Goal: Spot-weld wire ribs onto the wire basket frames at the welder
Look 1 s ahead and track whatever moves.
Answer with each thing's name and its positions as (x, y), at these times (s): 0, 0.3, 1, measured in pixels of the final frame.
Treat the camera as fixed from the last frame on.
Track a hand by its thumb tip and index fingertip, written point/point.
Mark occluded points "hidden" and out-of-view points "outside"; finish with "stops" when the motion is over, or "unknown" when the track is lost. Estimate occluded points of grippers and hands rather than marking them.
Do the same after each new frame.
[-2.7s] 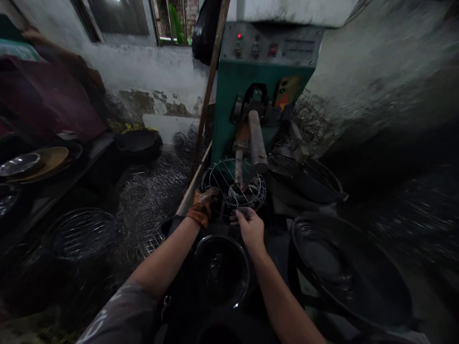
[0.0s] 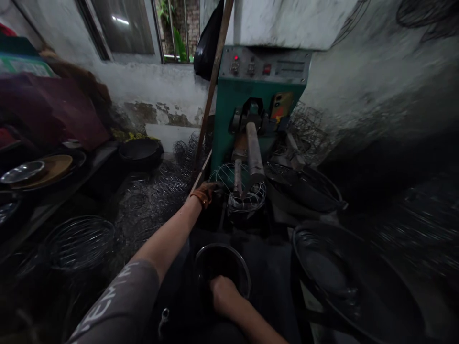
right hand: (213, 301)/(208, 302) (219, 269)/(217, 267) (238, 217)/(239, 220)

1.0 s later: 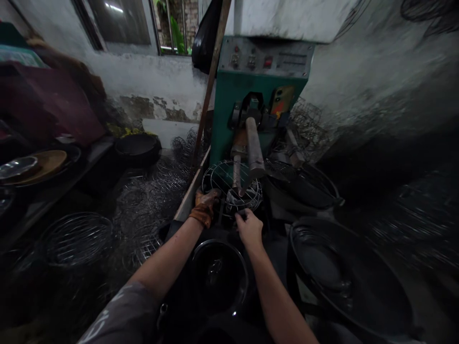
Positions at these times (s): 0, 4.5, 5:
right hand: (236, 213)/(237, 216) (220, 268)/(214, 259) (211, 290)/(205, 287)

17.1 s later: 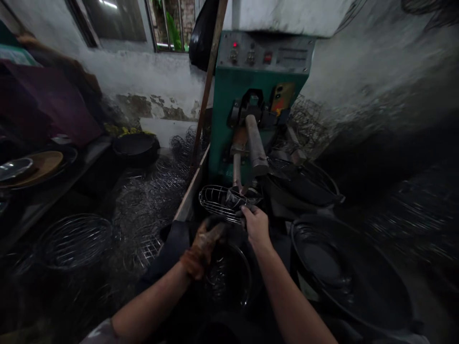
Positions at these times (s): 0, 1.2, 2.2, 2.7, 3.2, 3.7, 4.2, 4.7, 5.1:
round wire basket frame: (227, 203) (237, 201) (239, 203) (238, 201) (237, 203) (240, 201) (240, 203) (238, 204) (236, 201)
right hand: (240, 203)/(241, 210) (246, 202)/(246, 208) (251, 197)/(249, 203) unknown

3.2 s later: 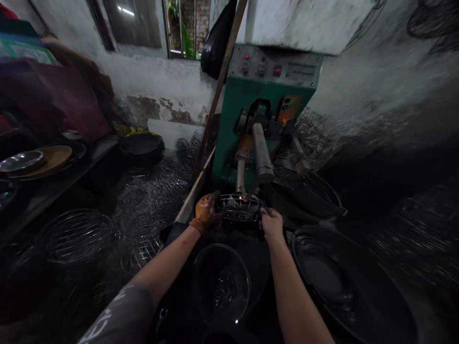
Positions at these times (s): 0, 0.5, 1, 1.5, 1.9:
left hand: (225, 211)/(219, 192) (233, 210)/(228, 189) (227, 212)/(222, 192) (224, 212)/(219, 190) (223, 214)/(223, 194)

